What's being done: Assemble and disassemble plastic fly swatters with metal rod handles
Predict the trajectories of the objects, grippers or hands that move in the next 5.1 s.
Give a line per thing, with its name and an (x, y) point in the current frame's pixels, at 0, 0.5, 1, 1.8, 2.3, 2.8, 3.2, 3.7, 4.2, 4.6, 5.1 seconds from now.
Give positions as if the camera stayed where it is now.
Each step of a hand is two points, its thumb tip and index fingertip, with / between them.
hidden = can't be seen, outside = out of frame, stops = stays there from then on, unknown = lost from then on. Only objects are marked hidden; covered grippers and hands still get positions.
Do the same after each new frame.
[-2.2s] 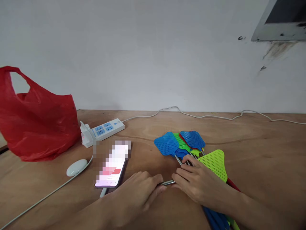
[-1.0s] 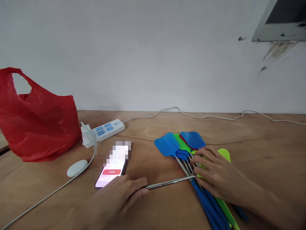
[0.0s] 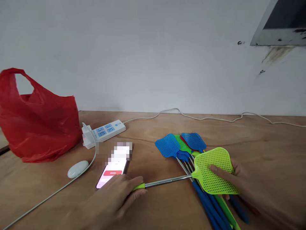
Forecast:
lime green swatter head: (215, 171) (201, 149) (209, 146) (172, 143) (165, 150) (162, 161) (145, 138) (153, 156) (145, 153) (142, 152) (142, 152)
lime green handle grip: (139, 187) (147, 182) (166, 185) hidden hidden (130, 170) stops
telescopic metal rod: (168, 181) (167, 169) (178, 173) (216, 191) (219, 200) (213, 196) (208, 188) (203, 181) (210, 187) (198, 182) (191, 180)
left hand: (146, 190)/(137, 202) (156, 181)/(147, 196) (170, 182)/(161, 201) (137, 174)/(139, 172) (145, 172)/(146, 163) (158, 155)/(152, 142) (143, 135)/(138, 131) (149, 157)/(149, 152) (155, 176)/(154, 164) (152, 174)/(150, 163) (155, 180)/(156, 159)
right hand: (206, 167)/(204, 170) (217, 142)/(204, 155) (184, 161)/(181, 164) (187, 159)/(196, 173) (183, 164)/(193, 182) (181, 176)/(201, 194) (190, 171)/(193, 180) (190, 164)/(194, 176) (195, 152)/(193, 167) (196, 151)/(191, 164) (188, 162)/(187, 151)

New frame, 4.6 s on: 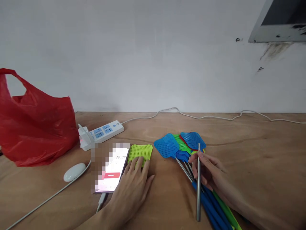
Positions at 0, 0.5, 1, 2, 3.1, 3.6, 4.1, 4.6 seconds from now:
telescopic metal rod: (198, 183) (191, 181) (188, 189) (150, 205) (158, 188) stops
red swatter head: (183, 139) (183, 139) (183, 139) (183, 139) (183, 139) (195, 142) (191, 142) (185, 142)
telescopic metal rod: (213, 164) (213, 164) (213, 164) hidden hidden hidden hidden (202, 170)
blue fly swatter: (194, 141) (194, 141) (194, 141) (194, 141) (194, 141) (182, 144) (208, 142) (208, 142)
left hand: (151, 175)/(149, 164) (154, 181)/(156, 160) (147, 175)/(150, 159) (157, 181)/(154, 174) (160, 185)/(163, 170) stops
right hand: (196, 151)/(190, 164) (187, 162)/(187, 151) (184, 172)/(187, 176) (189, 173)/(183, 169) (211, 158)/(204, 153) (209, 158)/(204, 156) unknown

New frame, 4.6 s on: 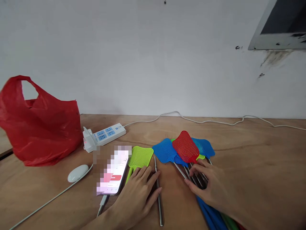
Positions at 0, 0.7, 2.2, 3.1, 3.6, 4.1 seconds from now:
telescopic metal rod: (158, 192) (158, 192) (152, 194) (159, 196) (169, 207) (160, 169)
red swatter head: (185, 147) (201, 142) (192, 143) (189, 144) (188, 147) (185, 147)
red handle grip: hidden hidden (227, 213) (231, 214) (234, 215) (241, 226)
telescopic metal rod: (202, 176) (205, 167) (209, 179) (211, 182) stops
blue fly swatter: (164, 151) (176, 155) stops
left hand: (160, 188)/(163, 174) (160, 188)/(163, 174) (157, 183)/(159, 171) (157, 214)/(164, 219) (165, 210)/(178, 214) (157, 176)/(160, 180)
right hand: (188, 178)/(192, 180) (206, 171)/(211, 177) (198, 161)/(196, 160) (197, 162)/(196, 165) (199, 163)/(198, 165) (196, 166)/(195, 167)

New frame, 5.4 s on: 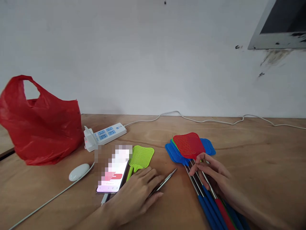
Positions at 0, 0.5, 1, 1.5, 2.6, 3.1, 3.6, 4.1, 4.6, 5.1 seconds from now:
telescopic metal rod: (163, 183) (154, 193) stops
red swatter head: (189, 145) (188, 146) (199, 146) (222, 152) (212, 158) (224, 160) (216, 170) (226, 166) (212, 175) (215, 184)
red handle grip: (225, 214) (224, 215) (201, 213) (170, 190) hidden hidden hidden hidden (143, 191) (141, 191)
telescopic metal rod: (207, 181) (207, 182) (199, 181) (189, 175) (172, 179) (173, 183) (171, 190) (172, 189) (170, 186) (168, 186)
left hand: (161, 193)/(167, 181) (157, 191)/(163, 194) (157, 190)/(161, 194) (167, 189)/(167, 198) (162, 186)/(158, 192) (147, 192)/(147, 199) (157, 197)/(153, 203) (154, 195)/(147, 206) (147, 193)/(139, 203) (145, 191)/(138, 202)
right hand: (196, 161)/(199, 166) (200, 162)/(194, 164) (193, 169)/(191, 167) (197, 171)/(190, 164) (181, 178)/(185, 182) (195, 177)/(199, 184) (178, 191)/(186, 194) (188, 184)/(193, 190) (193, 187)/(191, 182) (198, 155)/(207, 167)

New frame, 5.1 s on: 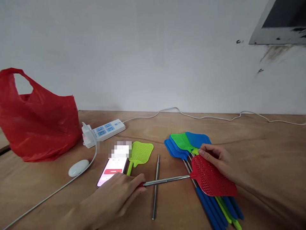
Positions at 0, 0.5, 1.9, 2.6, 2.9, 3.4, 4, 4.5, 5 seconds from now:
red swatter head: (212, 177) (202, 179) (195, 133) (193, 140) (193, 140) (190, 140) (180, 138) (166, 167) (161, 180)
red handle grip: (141, 185) hidden (133, 179) (135, 173) (135, 179) (132, 178) hidden hidden (131, 189)
telescopic metal rod: (167, 180) (165, 183) (190, 193) (182, 194) (182, 194) (184, 194) (206, 192) (228, 203) (226, 209)
left hand: (145, 185)/(138, 196) (155, 188)/(147, 198) (135, 165)/(137, 157) (132, 178)/(136, 170) (134, 180)/(137, 179) (129, 174)/(132, 174) (144, 167)/(145, 166) (148, 166)/(152, 147) (142, 165)/(156, 159)
right hand: (196, 150)/(204, 161) (186, 152)/(196, 163) (197, 165)/(186, 167) (194, 171)/(183, 172) (194, 170)/(183, 172) (196, 169)/(183, 172) (190, 166)/(193, 162) (187, 180)/(178, 184) (187, 188)/(191, 208)

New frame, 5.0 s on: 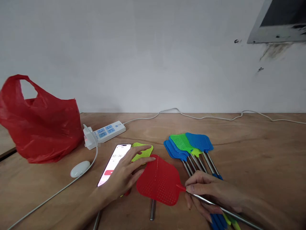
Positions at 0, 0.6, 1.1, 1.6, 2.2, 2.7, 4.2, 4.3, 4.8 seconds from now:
red swatter head: (159, 180) (160, 174) (151, 160) (158, 176) (161, 161) (155, 155) stops
telescopic metal rod: (224, 210) (222, 205) (215, 200) (214, 193) (209, 194) stops
left hand: (141, 165)/(155, 160) (142, 158)/(153, 157) (144, 151)/(141, 165) (153, 162)/(143, 177) (154, 168)/(155, 171) (150, 162)/(150, 161) (143, 168)/(148, 164) (145, 168)/(150, 161) (148, 169)/(149, 157)
right hand: (185, 189)/(189, 209) (183, 186)/(186, 205) (180, 184)/(183, 196) (186, 174)/(175, 172) (184, 179)/(172, 169) (186, 175)/(173, 168) (181, 172)/(177, 178) (181, 173)/(177, 179) (183, 168)/(177, 178)

